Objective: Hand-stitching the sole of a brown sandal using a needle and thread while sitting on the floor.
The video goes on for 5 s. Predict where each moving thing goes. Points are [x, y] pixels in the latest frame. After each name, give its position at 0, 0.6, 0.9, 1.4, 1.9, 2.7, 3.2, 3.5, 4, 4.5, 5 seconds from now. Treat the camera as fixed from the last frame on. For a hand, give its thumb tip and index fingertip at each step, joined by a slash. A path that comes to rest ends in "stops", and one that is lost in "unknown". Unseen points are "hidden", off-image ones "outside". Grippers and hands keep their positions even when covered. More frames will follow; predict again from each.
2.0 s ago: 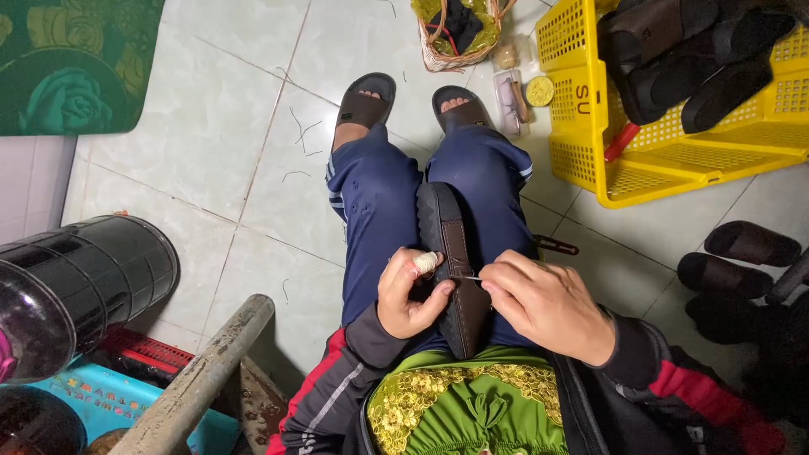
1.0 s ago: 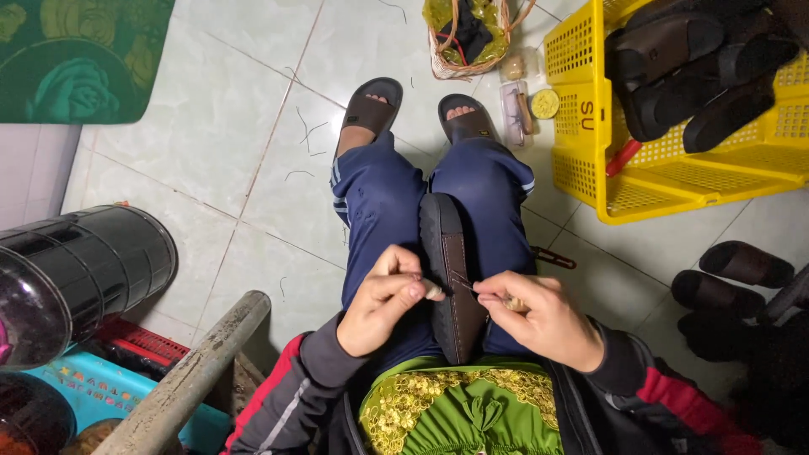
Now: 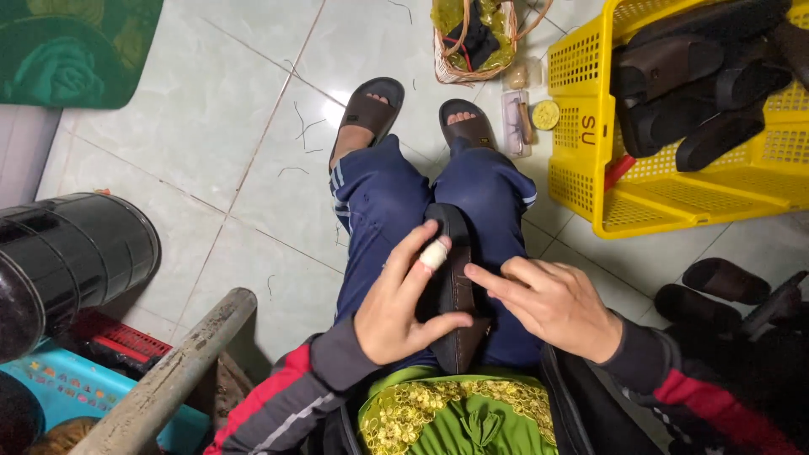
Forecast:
brown sandal with black sole: [453, 288] [451, 284] [450, 286] [446, 287] [440, 283] [441, 290] [438, 279] [443, 280] [444, 290] stops
wooden-handled stitching awl: [503, 278] [506, 280] [507, 283] [479, 286] [472, 276] [501, 306] [485, 282] [563, 276] [509, 313] [499, 305] [498, 277]
thin dark stitching thread: hidden hidden hidden hidden hidden hidden hidden [448, 284] [456, 300] [446, 294] hidden
left hand: [476, 319]/[438, 249] [459, 310]/[429, 235] [441, 311]/[433, 237] [442, 312]/[432, 242] [425, 335]/[414, 335] [409, 318]/[417, 291] [453, 297]/[448, 304] [444, 313]/[438, 310] [414, 306]/[420, 323] [359, 204]/[397, 241] [435, 301]/[412, 244]
right hand: [497, 290]/[466, 266] [502, 286]/[458, 268] [513, 293]/[463, 267] [473, 293]/[456, 272] [471, 294]/[471, 279] [520, 321]/[472, 299] [486, 283]/[472, 274] [580, 252]/[559, 235] [488, 310]/[475, 309] [472, 306]/[465, 299] [489, 285]/[454, 265]

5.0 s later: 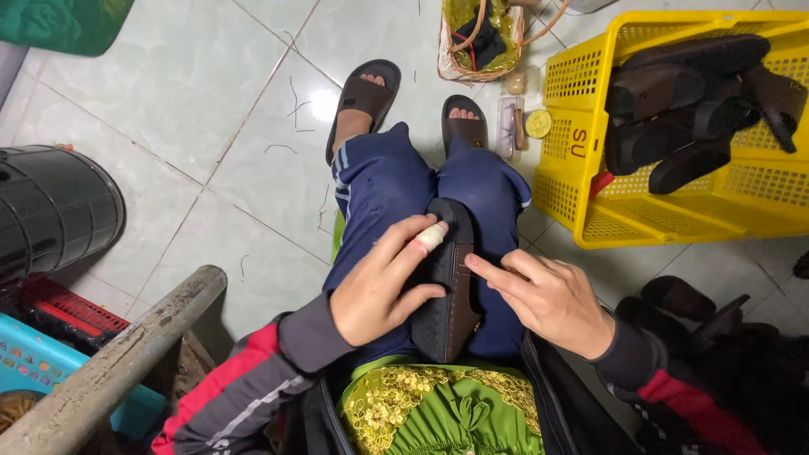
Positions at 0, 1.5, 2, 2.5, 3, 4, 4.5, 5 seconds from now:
brown sandal with black sole: [447, 281] [406, 231] [395, 229] [384, 228] [375, 226] [433, 267] [433, 263] [436, 255]
wooden-handled stitching awl: [508, 270] hidden hidden hidden hidden [473, 262] [518, 261] [478, 251]
left hand: [447, 287]/[438, 227] [408, 272]/[405, 227] unknown
right hand: [498, 278]/[466, 254] [439, 280]/[439, 272] unknown

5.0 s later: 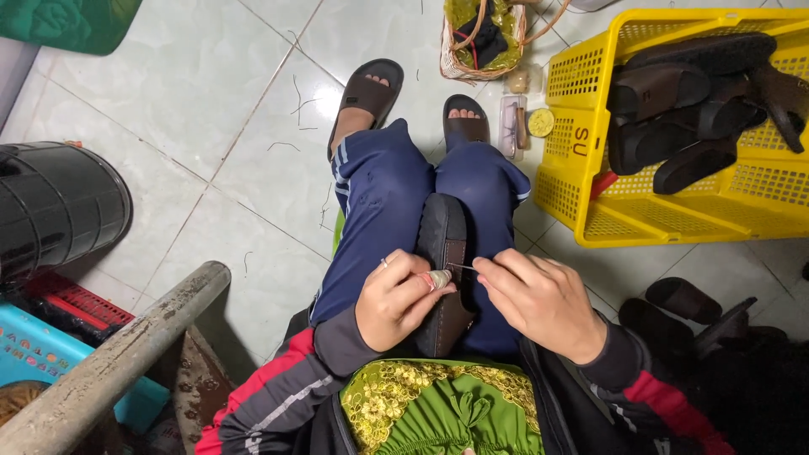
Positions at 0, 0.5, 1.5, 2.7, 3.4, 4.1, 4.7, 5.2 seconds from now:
brown sandal with black sole: [442, 272] [441, 270] [447, 273] [440, 288] [432, 287] [419, 296] stops
wooden-handled stitching awl: [483, 270] [480, 271] [567, 273] [494, 274] [500, 269] [473, 266] [476, 265] [467, 272]
thin dark stitching thread: [451, 268] [453, 269] [458, 268] [403, 240] hidden hidden hidden hidden
left hand: [455, 282]/[438, 288] [456, 281]/[447, 280] [452, 285]/[432, 264] [334, 182]/[336, 185] [443, 283]/[423, 244] [443, 284]/[421, 248] [424, 281]/[408, 280] [430, 269]/[426, 259]
right hand: [487, 276]/[474, 263] [488, 274]/[475, 265] [574, 265]/[552, 245] [492, 281]/[471, 251] [491, 275]/[453, 253] [466, 274]/[455, 244] [466, 274]/[462, 244] [462, 281]/[450, 256]

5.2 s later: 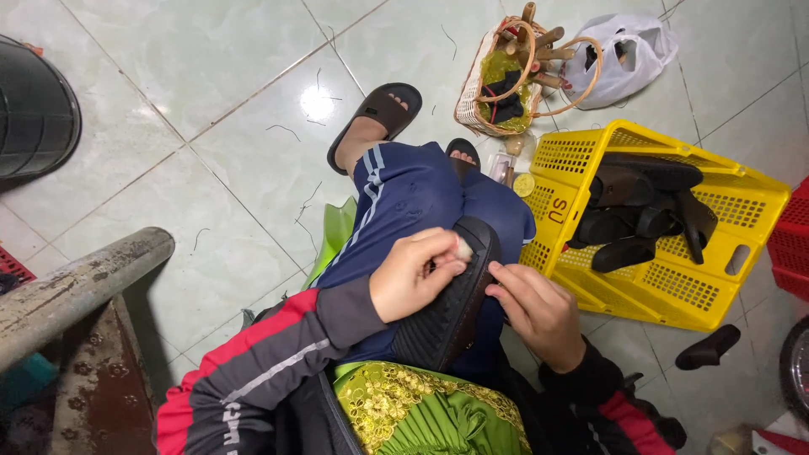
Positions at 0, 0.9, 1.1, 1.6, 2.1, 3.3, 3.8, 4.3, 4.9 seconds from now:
brown sandal with black sole: [447, 296] [468, 287] [470, 285] [480, 280] [473, 284] [478, 284] [478, 284] [471, 279] [456, 286]
wooden-handled stitching awl: [498, 281] [522, 305] [522, 284] [524, 288] [530, 290] [538, 314] [527, 297] [532, 264] [524, 271]
thin dark stitching thread: hidden hidden hidden [474, 250] [491, 269] [500, 277] hidden hidden hidden
left hand: [465, 269]/[464, 258] [479, 295]/[478, 270] [500, 287]/[488, 283] [492, 291]/[481, 282] [477, 269]/[450, 259] [504, 234]/[518, 260] [461, 166]/[457, 208] [482, 273]/[480, 235] [476, 281]/[468, 245]
right hand: [488, 288]/[488, 261] [515, 314]/[505, 283] [516, 293]/[514, 275] [512, 289]/[502, 281] [511, 295]/[515, 263] [511, 305]/[505, 295] [501, 291]/[506, 264] [533, 265]/[499, 246] [520, 273]/[489, 252]

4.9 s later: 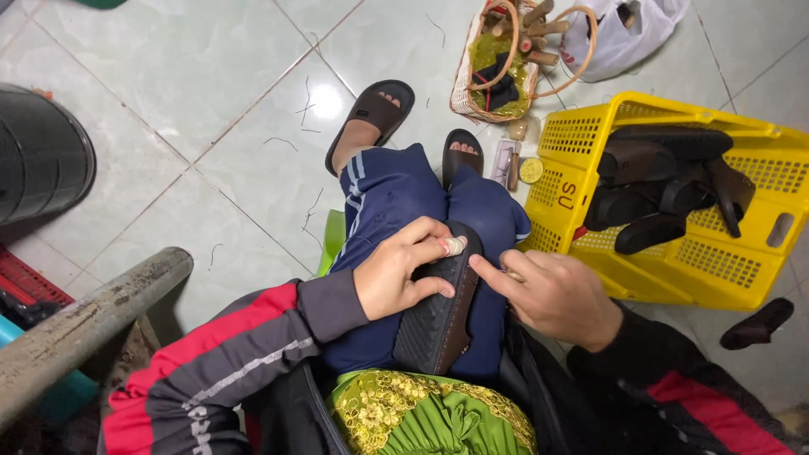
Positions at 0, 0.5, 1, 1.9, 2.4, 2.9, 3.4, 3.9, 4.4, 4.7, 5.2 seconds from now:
brown sandal with black sole: [440, 298] [437, 292] [436, 291] [447, 290] [456, 286] [456, 284] [454, 284] [456, 285] [454, 285] [454, 287] [451, 295]
wooden-handled stitching awl: [511, 273] [487, 263] [483, 262] [510, 283] [503, 274] [504, 272] [495, 280] [507, 269] [548, 282] [516, 293] [516, 301]
thin dark stitching thread: hidden hidden [443, 264] [446, 262] [477, 268] [479, 263] [477, 266] [480, 257] [480, 264] [477, 264] [472, 278]
left hand: [460, 291]/[448, 253] [441, 295]/[428, 293] [442, 258]/[437, 257] [444, 268]/[442, 256] [477, 275]/[461, 280] [478, 273]/[460, 277] [476, 275]/[457, 278] [477, 277]/[457, 280] [474, 283]/[447, 261] [461, 269]/[431, 270] [465, 210]/[477, 235]
right hand: [508, 275]/[472, 258] [482, 275]/[477, 254] [477, 267]/[472, 252] [511, 290]/[471, 272] [504, 274]/[491, 270] [505, 274]/[495, 265] [497, 285]/[485, 275] [506, 273]/[495, 261] [523, 285]/[526, 257] [497, 282]/[488, 279] [487, 291]/[477, 286]

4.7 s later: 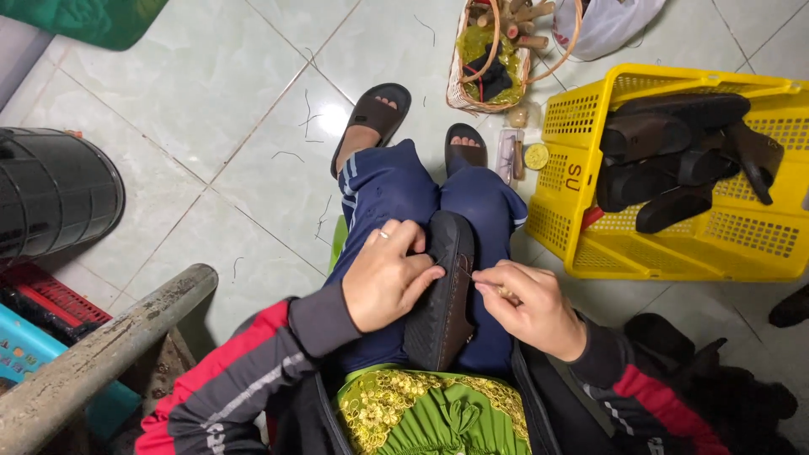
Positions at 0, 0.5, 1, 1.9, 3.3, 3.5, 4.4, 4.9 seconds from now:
wooden-handled stitching awl: [503, 292] [503, 300] [499, 272] [491, 276] [470, 272] [471, 272] [519, 280] [524, 304]
thin dark stitching thread: [463, 265] [456, 280] [416, 242] hidden [433, 263] [437, 262] [467, 271] [470, 277]
left hand: [446, 272]/[418, 275] [441, 214]/[456, 238] [362, 189]/[366, 184] [452, 288]/[438, 251] [418, 260]/[423, 265] [417, 259]/[428, 260] [428, 275]/[436, 252] [433, 286]/[418, 270]
right hand: [484, 282]/[474, 280] [474, 292]/[463, 287] [491, 274]/[472, 248] [486, 282]/[457, 262] [462, 280]/[460, 260] [463, 280]/[462, 259] [542, 303]/[518, 282] [485, 310]/[495, 285]

